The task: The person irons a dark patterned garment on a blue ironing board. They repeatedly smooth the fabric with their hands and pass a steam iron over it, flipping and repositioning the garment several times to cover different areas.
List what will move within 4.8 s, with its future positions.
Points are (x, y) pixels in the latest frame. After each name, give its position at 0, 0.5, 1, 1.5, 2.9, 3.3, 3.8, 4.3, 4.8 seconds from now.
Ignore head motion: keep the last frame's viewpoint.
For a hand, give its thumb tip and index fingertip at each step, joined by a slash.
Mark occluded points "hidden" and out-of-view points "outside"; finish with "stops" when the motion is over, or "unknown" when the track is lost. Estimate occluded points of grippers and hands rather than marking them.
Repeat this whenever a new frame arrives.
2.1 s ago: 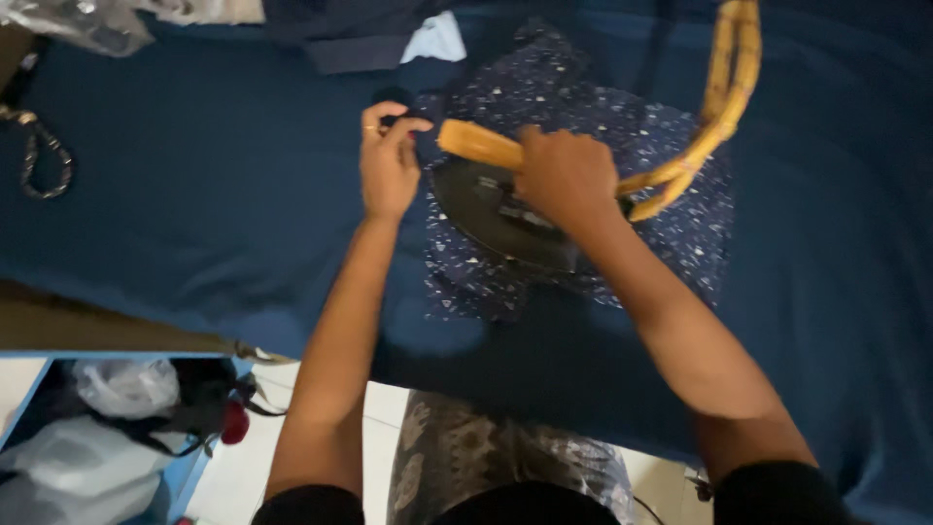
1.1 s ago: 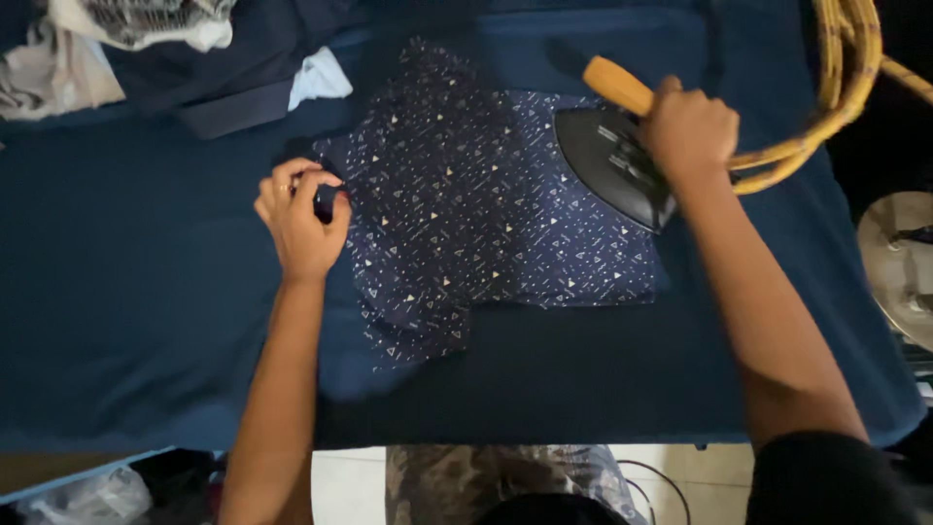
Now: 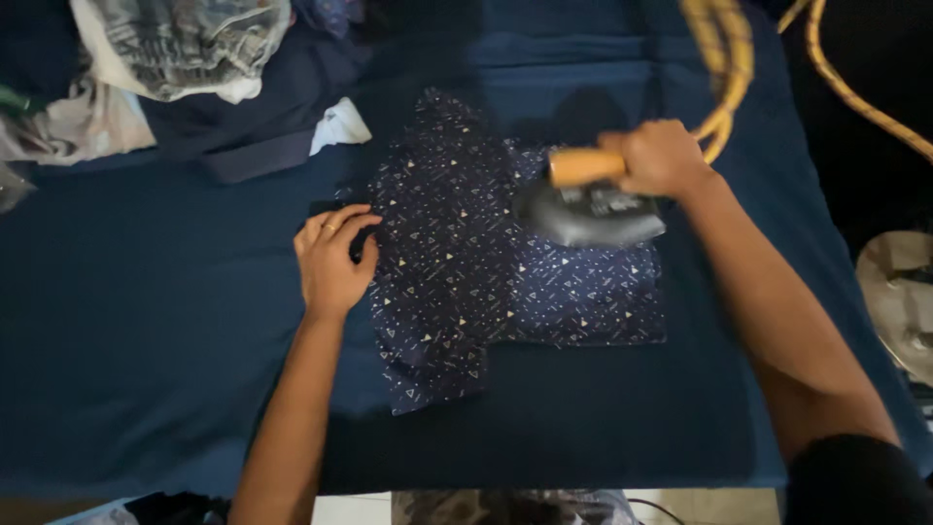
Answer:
black steam iron with orange handle: (595, 201) (551, 170) (506, 160) (464, 164) (593, 215) (586, 220) (576, 213) (540, 190) (546, 271)
left hand: (372, 241)/(377, 221) (369, 236)/(377, 219) (356, 234)/(372, 216) (355, 234)/(371, 212) (377, 257)/(378, 233) (369, 245)/(380, 228) (382, 269)/(380, 232) (381, 263)/(378, 233) (372, 248)/(376, 232)
right hand: (620, 171)/(607, 148) (569, 146)/(569, 123) (528, 126)/(527, 104) (480, 127)/(486, 112) (616, 201)/(606, 176) (612, 192)/(616, 172) (578, 180)/(604, 165) (544, 153)/(568, 135) (565, 256)/(545, 218)

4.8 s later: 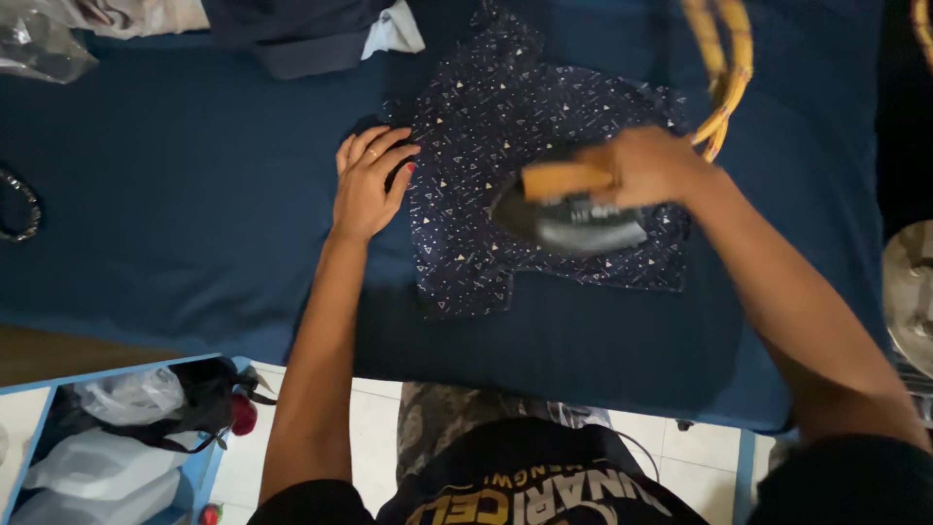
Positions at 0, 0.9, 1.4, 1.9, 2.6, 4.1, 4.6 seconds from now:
black steam iron with orange handle: (574, 210) (549, 256) (672, 220) (690, 136) (627, 118) (511, 78) (479, 183)
left hand: (411, 167)/(416, 151) (406, 175)/(409, 149) (395, 185)/(409, 163) (400, 182)/(401, 164) (404, 173)/(404, 157) (405, 164)/(406, 147) (400, 160)/(408, 147)
right hand: (596, 198)/(582, 157) (534, 213)/(540, 195) (677, 206)/(700, 186) (690, 119)/(689, 87) (626, 100)/(631, 70) (537, 49)/(542, 37) (518, 160)/(522, 142)

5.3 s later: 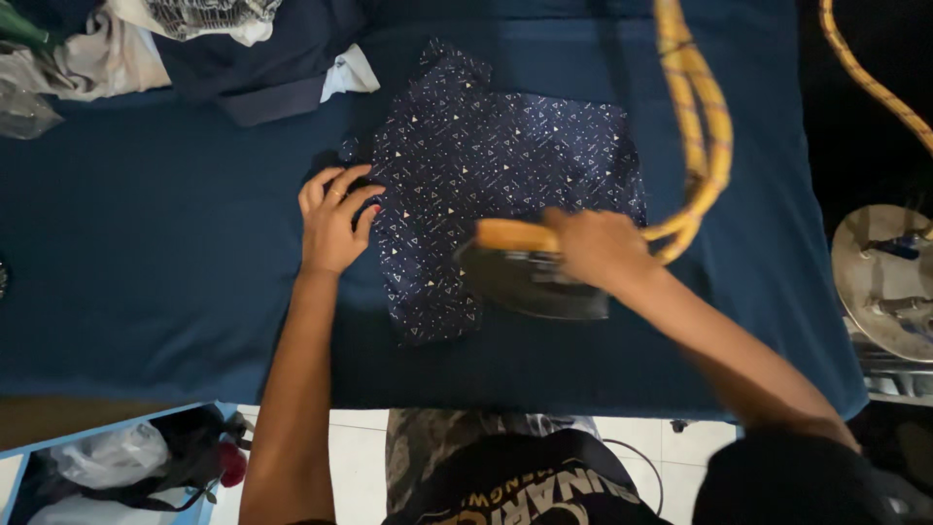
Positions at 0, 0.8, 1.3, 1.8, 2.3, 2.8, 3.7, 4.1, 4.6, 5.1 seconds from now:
black steam iron with orange handle: (536, 268) (588, 187) (651, 144) (698, 97) stops
small navy patterned shirt: (493, 193) (493, 193) (493, 193) (494, 195) (506, 133) (546, 49) (505, 205) stops
left hand: (377, 208)/(384, 194) (367, 204)/(385, 190) (363, 208)/(378, 193) (379, 120)/(378, 106) (419, 24)/outside (370, 121)/(398, 76) (402, 338)/(406, 314) (476, 240)/(451, 193) (447, 271)/(420, 221) (500, 288)/(495, 244)
right hand: (561, 251)/(557, 224) (612, 160)/(606, 143) (684, 111)/(696, 106) (607, 127)/(616, 85) (649, 54)/(647, 39) (725, 141)/(713, 116) (637, 313)/(624, 293) (507, 275)/(492, 223) (597, 267)/(606, 215) (600, 312)/(595, 257)

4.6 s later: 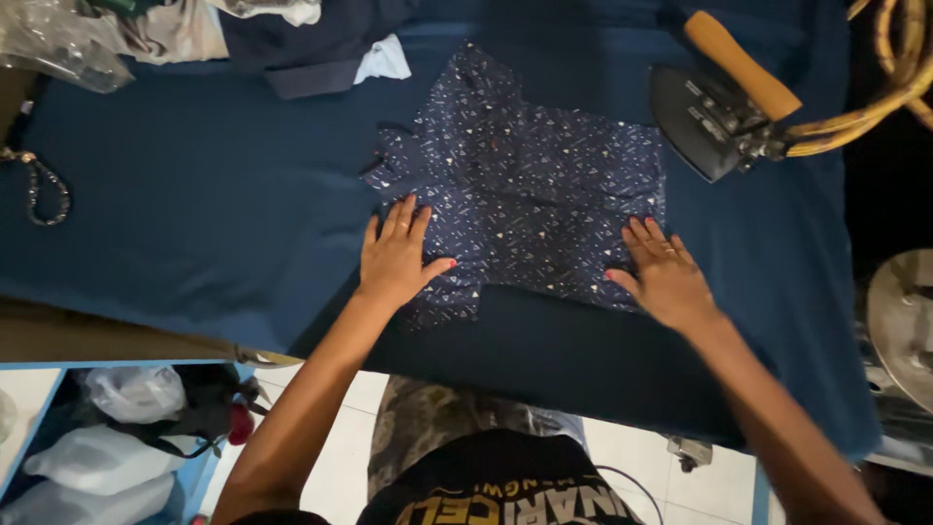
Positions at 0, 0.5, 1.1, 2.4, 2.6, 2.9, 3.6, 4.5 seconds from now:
black steam iron with orange handle: (710, 111) (710, 111) (710, 111) (628, 181) (619, 159) (598, 162) (533, 132) (494, 89)
left hand: (454, 259)/(436, 208) (503, 281)/(504, 238) (507, 167)/(505, 127) (499, 178)/(497, 137) (501, 176)/(495, 135) (451, 158)/(443, 129) (416, 143)/(406, 137) (415, 140)/(410, 135)
right hand: (603, 274)/(619, 224) (599, 319)/(602, 264) (578, 210)/(589, 164) (641, 159)/(656, 135) (633, 132)/(650, 118) (601, 136)/(613, 118) (544, 98)/(569, 97) (494, 45)/(523, 32)

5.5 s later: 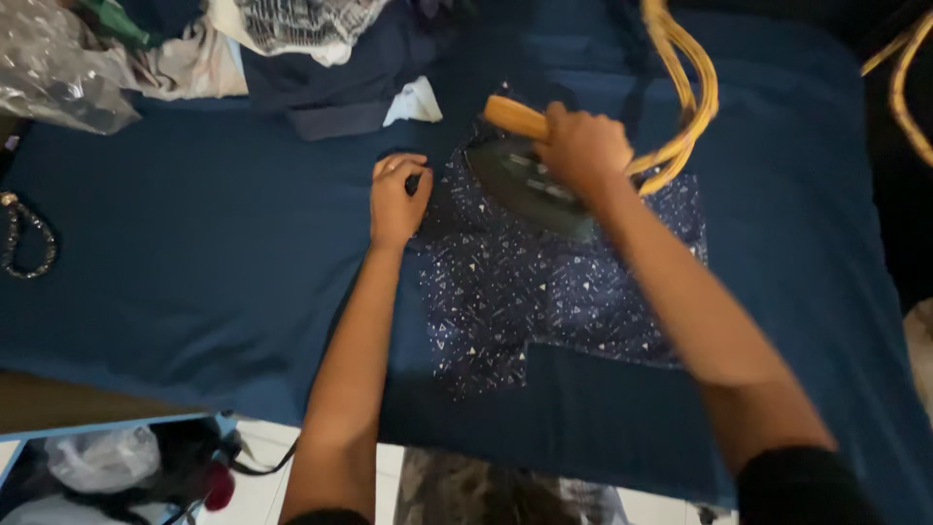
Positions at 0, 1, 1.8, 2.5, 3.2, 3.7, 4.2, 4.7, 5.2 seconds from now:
black steam iron with orange handle: (536, 175) (696, 221) (628, 208) (533, 170) (563, 192) (636, 205) (712, 235) (748, 254) (667, 306)
left hand: (431, 168)/(428, 167) (441, 194)/(452, 176) (432, 187)/(458, 171) (425, 174)/(428, 151) (430, 189)/(439, 188) (426, 187)/(436, 188) (430, 185)/(442, 186) (419, 183)/(433, 181) (412, 223)/(371, 205)
right hand: (538, 144)/(559, 125) (716, 196)/(722, 173) (636, 176)/(651, 159) (547, 138)/(550, 126) (574, 156)/(574, 142) (659, 180)/(652, 149) (753, 200)/(762, 190) (789, 226)/(794, 203) (697, 286)/(713, 268)

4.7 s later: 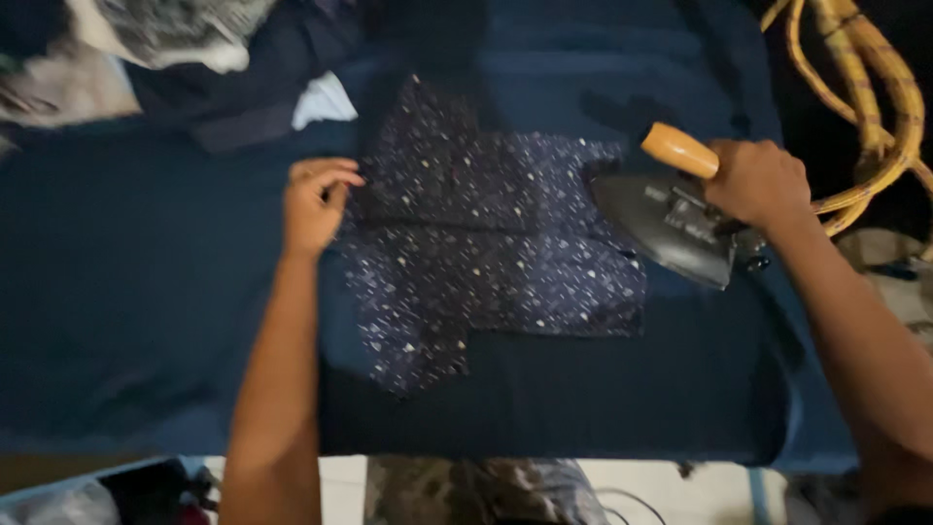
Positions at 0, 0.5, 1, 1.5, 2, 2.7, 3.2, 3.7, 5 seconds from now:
black steam iron with orange handle: (675, 213) (603, 273) (541, 270) (463, 261) (430, 258) (647, 280) (579, 270) (472, 272) (469, 298)
left hand: (344, 182)/(358, 178) (342, 223)/(296, 210) (370, 240)/(312, 210) (334, 231)/(309, 214) (324, 224)/(303, 211) (325, 231)/(313, 221) (369, 235)/(321, 204) (346, 222)/(311, 201) (367, 266)/(349, 223)
right hand: (707, 180)/(709, 158) (628, 249)/(640, 229) (556, 247)/(568, 216) (467, 236)/(478, 208) (432, 226)/(429, 191) (672, 255)/(678, 220) (598, 240)/(605, 216) (487, 240)/(476, 215) (478, 264)/(507, 249)

